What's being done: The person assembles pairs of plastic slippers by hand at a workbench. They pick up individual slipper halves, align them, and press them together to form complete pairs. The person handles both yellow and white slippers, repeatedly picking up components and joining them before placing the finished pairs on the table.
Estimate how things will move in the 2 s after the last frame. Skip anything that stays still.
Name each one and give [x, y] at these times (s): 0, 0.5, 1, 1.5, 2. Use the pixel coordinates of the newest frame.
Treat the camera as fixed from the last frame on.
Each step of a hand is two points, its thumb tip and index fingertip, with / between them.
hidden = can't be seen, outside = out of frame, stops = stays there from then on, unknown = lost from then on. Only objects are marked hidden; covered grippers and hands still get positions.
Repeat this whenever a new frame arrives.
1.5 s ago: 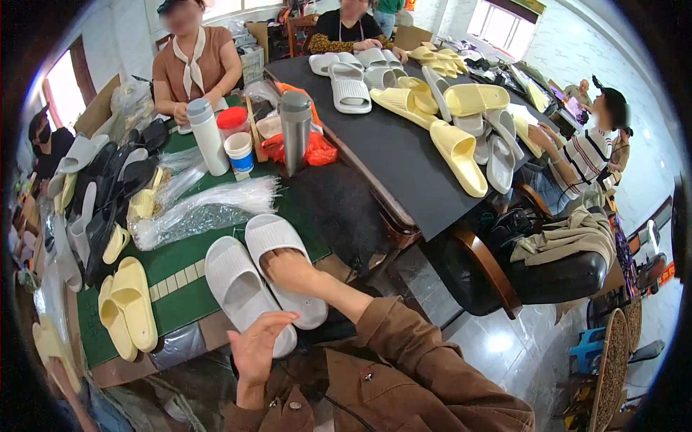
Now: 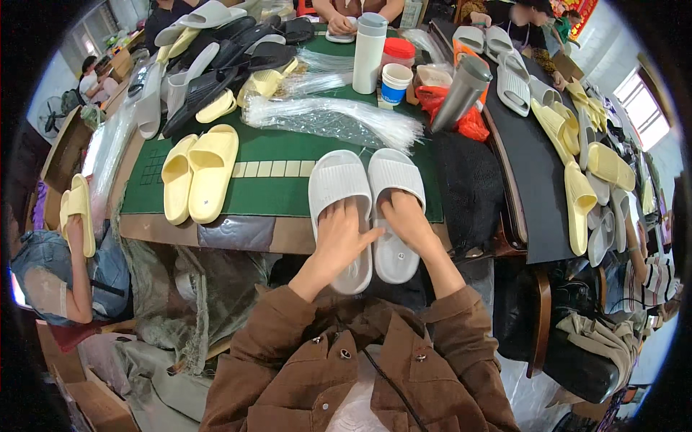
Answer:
left hand: [378, 231]/[351, 195] [391, 224]/[361, 214] [393, 244]/[358, 192] [394, 232]/[362, 195] [387, 209]/[363, 201]
right hand: [385, 200]/[388, 197] [382, 189]/[379, 180] [384, 193]/[382, 196] [386, 196]/[382, 182] [389, 195]/[389, 202]

